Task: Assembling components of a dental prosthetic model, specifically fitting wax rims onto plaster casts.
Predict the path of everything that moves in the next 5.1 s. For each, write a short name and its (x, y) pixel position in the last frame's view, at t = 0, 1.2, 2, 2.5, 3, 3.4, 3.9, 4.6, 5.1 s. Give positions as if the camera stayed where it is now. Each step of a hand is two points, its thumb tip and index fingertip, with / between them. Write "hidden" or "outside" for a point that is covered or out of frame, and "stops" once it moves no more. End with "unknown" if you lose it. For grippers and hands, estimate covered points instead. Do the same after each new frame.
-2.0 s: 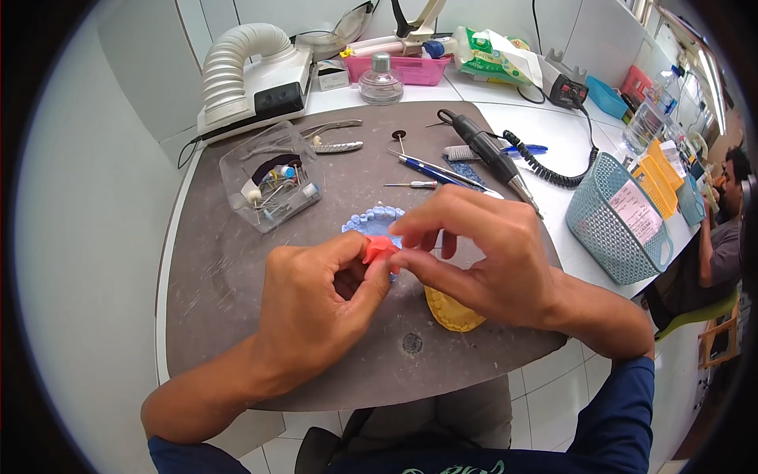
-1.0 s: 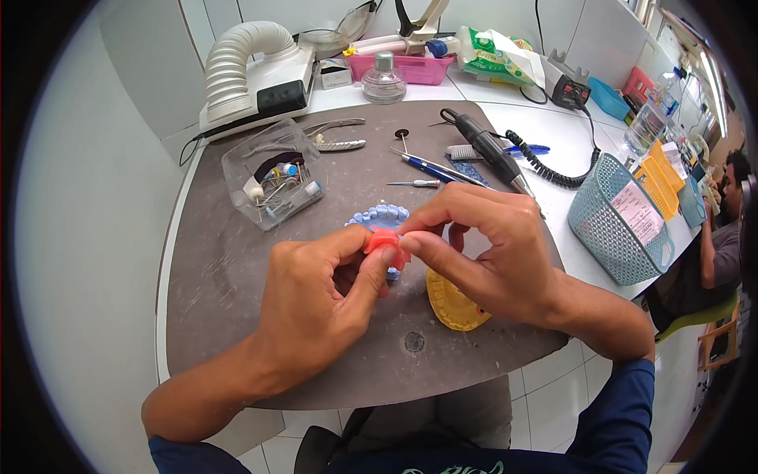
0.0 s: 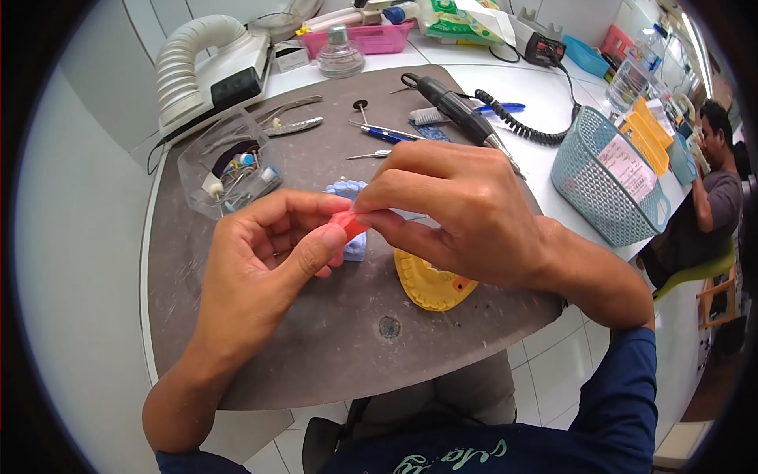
pink wax rim: (348, 224) (320, 208) (348, 235) (351, 244) (352, 248) (351, 248) (347, 259) (352, 272) (352, 277)
yellow plaster dental cast: (434, 280) (432, 259) (393, 230) (394, 238) (392, 245) (393, 245) (388, 254) (396, 271) (393, 272)
left hand: (341, 224)/(341, 201) (302, 217)/(307, 172) (350, 256)/(347, 198) (335, 245)/(349, 207) (334, 240)/(352, 216) (337, 242)/(352, 217) (331, 244)/(347, 231) (342, 277)/(342, 253) (345, 275)/(343, 253)
right hand: (375, 220)/(380, 197) (445, 300)/(422, 218) (416, 283)/(396, 191) (418, 277)/(389, 212) (418, 283)/(385, 229) (418, 282)/(386, 227) (413, 289)/(385, 243) (414, 275)/(397, 290) (418, 279)/(396, 283)

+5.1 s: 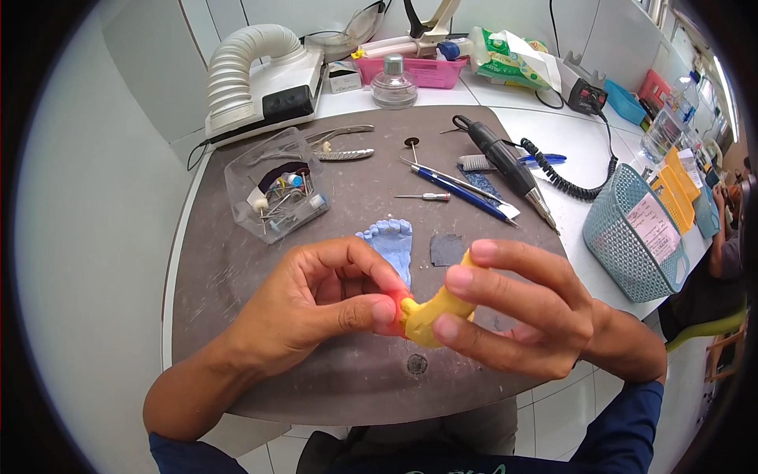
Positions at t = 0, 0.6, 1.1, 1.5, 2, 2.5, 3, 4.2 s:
pink wax rim: (397, 312) (384, 282) (383, 288) (388, 279) (392, 295) (394, 305) (398, 271) (310, 166)
yellow plaster dental cast: (435, 310) (428, 280) (427, 279) (430, 278) (438, 291) (438, 301) (442, 265) (349, 180)
left hand: (392, 310)/(390, 288) (373, 284)/(391, 250) (377, 292)/(391, 249) (384, 291)/(394, 254) (387, 297)/(386, 267) (390, 322)/(386, 282) (371, 249)/(388, 230) (325, 200)/(347, 168)
right hand: (453, 318)/(439, 323) (444, 345)/(441, 268) (447, 347)/(440, 265) (445, 344)/(437, 274) (450, 330)/(449, 308) (450, 328)/(450, 318) (453, 323)/(454, 222) (414, 205)/(405, 183)

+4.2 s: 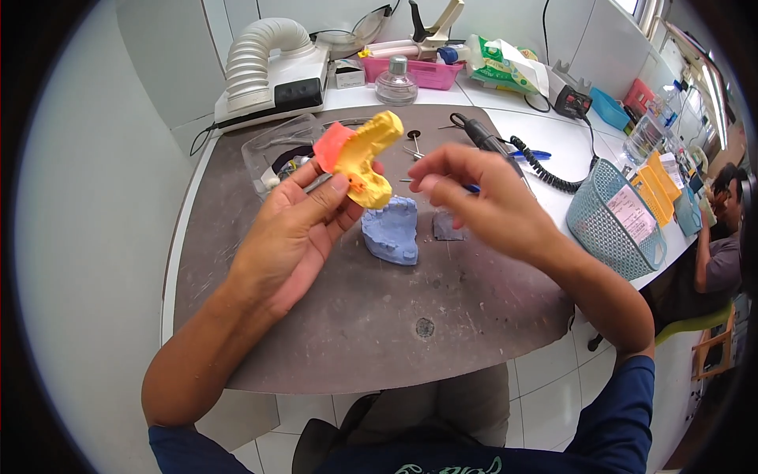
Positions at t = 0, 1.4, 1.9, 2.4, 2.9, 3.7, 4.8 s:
pink wax rim: (332, 146) (385, 180) (395, 202) (400, 206) (399, 209) (408, 229) (441, 294)
yellow plaster dental cast: (366, 160) (402, 206) (409, 247) (413, 252) (411, 254) (411, 196) (446, 240)
blue plaster dental cast: (391, 231) (469, 183) (439, 210) (439, 214) (436, 219) (446, 218) (486, 269)
left hand: (348, 174)/(361, 152) (376, 200)/(389, 177) (398, 224)/(405, 202) (404, 231)/(405, 206) (397, 222)/(406, 210) (404, 259)/(397, 186) (424, 317)/(440, 233)
right hand: (423, 183)/(412, 168) (486, 240)/(488, 135) (456, 262)/(451, 167) (454, 265)/(448, 171) (449, 272)/(441, 177) (454, 270)/(452, 221) (458, 274)/(494, 313)

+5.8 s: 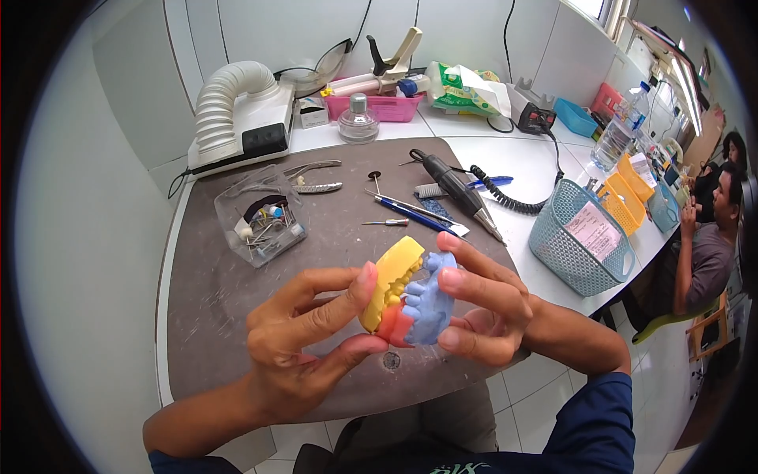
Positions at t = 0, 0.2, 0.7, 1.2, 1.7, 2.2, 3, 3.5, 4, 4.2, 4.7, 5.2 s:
pink wax rim: (394, 325) (379, 301) (361, 249) (361, 249) (361, 248) (361, 254) (364, 261) (365, 264) (365, 263) (369, 269) (377, 293) (389, 306)
yellow plaster dental cast: (391, 280) (375, 261) (369, 287) (371, 288) (373, 289) (378, 291) (390, 296) (390, 298) (379, 292) (368, 278) (357, 262) (368, 272)
blue plaster dental cast: (430, 299) (411, 283) (389, 260) (389, 261) (389, 262) (388, 262) (398, 263) (398, 263) (389, 255) (391, 255) (393, 258) (407, 270)
left hand: (385, 350)/(381, 279) (376, 330)/(364, 251) (353, 270)/(364, 248) unknown
right hand: (420, 313)/(441, 331) (420, 312)/(419, 301) (409, 294)/(391, 221) unknown

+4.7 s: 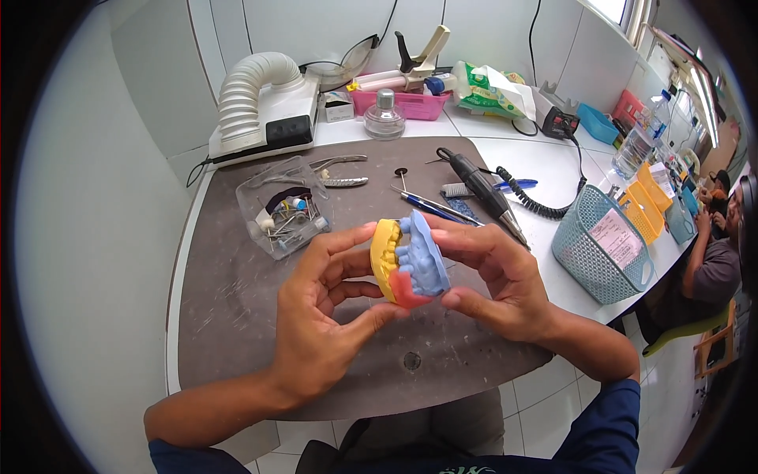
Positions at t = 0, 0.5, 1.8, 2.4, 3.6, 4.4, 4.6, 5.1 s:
pink wax rim: (404, 290) (417, 304) (428, 314) (438, 298) (446, 303) (428, 297) (429, 298) (420, 292)
yellow plaster dental cast: (385, 257) (397, 268) (396, 290) (399, 295) (407, 309) (397, 305) (400, 305) (417, 307)
blue plaster dental cast: (423, 255) (437, 268) (434, 272) (418, 270) (425, 276) (413, 274) stops
left hand: (406, 312)/(375, 232) (400, 319)/(378, 229) (408, 347)/(383, 257) (423, 326)/(396, 228) (398, 323)/(417, 263) (401, 323)/(413, 255) (403, 323)/(412, 255) (399, 323)/(403, 249)
right hand: (443, 301)/(431, 232) (453, 316)/(444, 233) (453, 311)/(433, 256) (427, 323)/(426, 228) (440, 318)/(451, 248) (429, 318)/(424, 249) (429, 319)/(429, 252) (427, 324)/(432, 253)

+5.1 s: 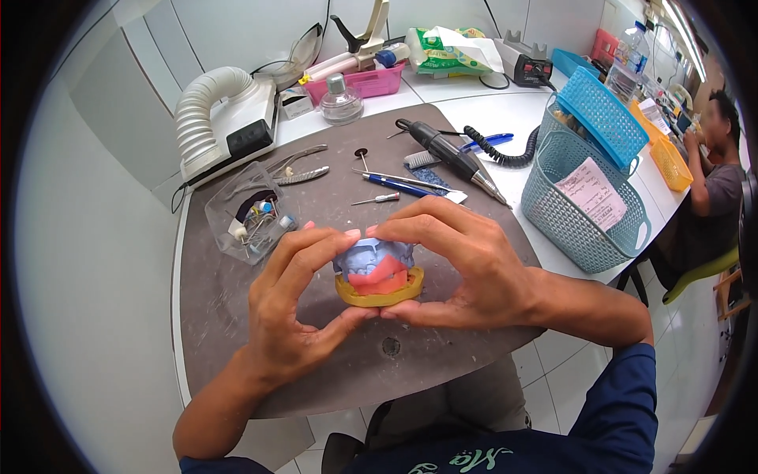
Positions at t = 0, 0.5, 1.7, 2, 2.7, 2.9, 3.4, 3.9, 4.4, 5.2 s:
pink wax rim: (380, 277) (382, 284) (370, 285) (361, 283) (358, 288) (359, 288) (363, 282) (369, 290) (367, 284) (345, 279)
yellow plaster dental cast: (379, 293) (384, 300) (394, 293) (393, 291) (396, 295) (397, 295) (395, 288) (399, 295) (400, 288) (391, 284)
blue plaster dental cast: (374, 255) (380, 260) (383, 264) (378, 261) (381, 267) (382, 267) (375, 260) (381, 270) (379, 260) (371, 251)
left hand: (369, 311)/(353, 236) (372, 319)/(358, 243) (372, 312)/(360, 247) (365, 308)/(350, 244) (361, 309)/(367, 249) (362, 309)/(367, 249) (366, 305)/(353, 240) (370, 310)/(362, 254) (371, 304)/(357, 245) (361, 299)/(334, 238)
right hand: (395, 309)/(381, 236) (392, 322)/(385, 239) (389, 315)/(382, 245) (395, 310)/(383, 240) (397, 311)/(378, 248) (397, 311)/(380, 248) (388, 318)/(375, 237) (394, 317)/(380, 252) (392, 309)/(379, 237) (399, 301)/(387, 227)

